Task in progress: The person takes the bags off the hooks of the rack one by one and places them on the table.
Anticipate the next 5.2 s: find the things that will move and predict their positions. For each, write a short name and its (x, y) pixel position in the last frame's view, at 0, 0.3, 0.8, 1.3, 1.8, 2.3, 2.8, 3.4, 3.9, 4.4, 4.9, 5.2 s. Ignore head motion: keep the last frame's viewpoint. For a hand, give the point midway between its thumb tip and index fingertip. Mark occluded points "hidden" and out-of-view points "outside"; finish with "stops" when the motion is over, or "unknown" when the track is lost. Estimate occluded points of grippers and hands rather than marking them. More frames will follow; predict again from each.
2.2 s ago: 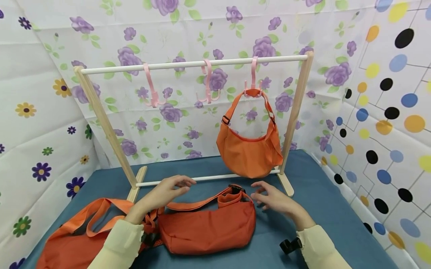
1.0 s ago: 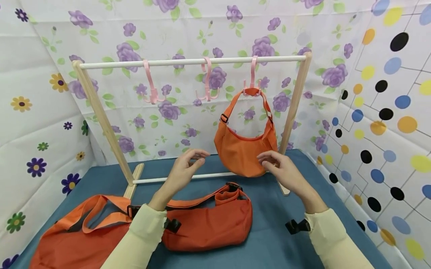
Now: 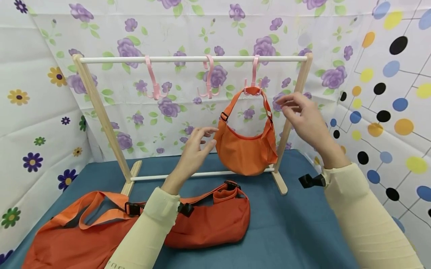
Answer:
bright orange crescent shoulder bag: (246, 152) (246, 152) (246, 152) (246, 152) (246, 152) (247, 152) (245, 150) (245, 152) (247, 148) (256, 161) (249, 160) (247, 161)
left hand: (215, 134) (220, 125) (227, 113) (235, 106) (238, 101) (236, 100) (237, 101) (242, 91) (257, 88) (262, 92) (259, 95) (256, 96)
right hand: (275, 105) (277, 89) (266, 76) (257, 62) (248, 57) (248, 60) (248, 61) (248, 61) (248, 61) (248, 61) (249, 59) (249, 57)

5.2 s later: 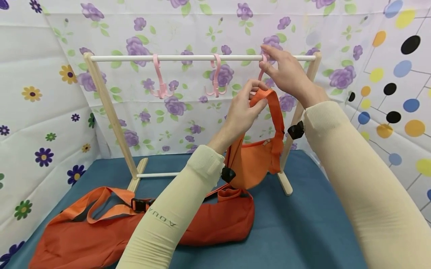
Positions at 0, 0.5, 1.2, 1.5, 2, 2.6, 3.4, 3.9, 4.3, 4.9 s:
bright orange crescent shoulder bag: (253, 160) (255, 166) (257, 169) (259, 169) (263, 162) (269, 160) (284, 158) (292, 171) (295, 187) (301, 204)
left hand: (263, 95) (263, 96) (266, 100) (266, 100) (245, 110) (225, 127) (228, 144) (232, 152) (238, 160) (247, 172)
right hand: (257, 56) (273, 64) (278, 131) (275, 142) (283, 133) (290, 120) (304, 106) (318, 123) (320, 141) (324, 160)

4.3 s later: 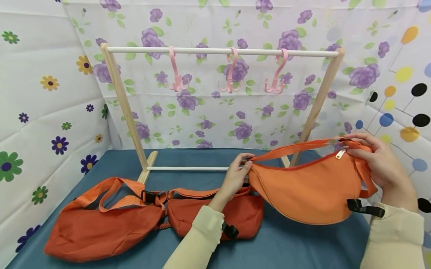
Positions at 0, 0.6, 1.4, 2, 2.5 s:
bright orange crescent shoulder bag: (308, 188) (313, 206) (316, 220) (317, 219) hidden
left hand: (250, 158) (258, 170) (267, 182) (268, 187) unknown
right hand: (338, 142) (340, 162) (338, 179) (338, 181) unknown

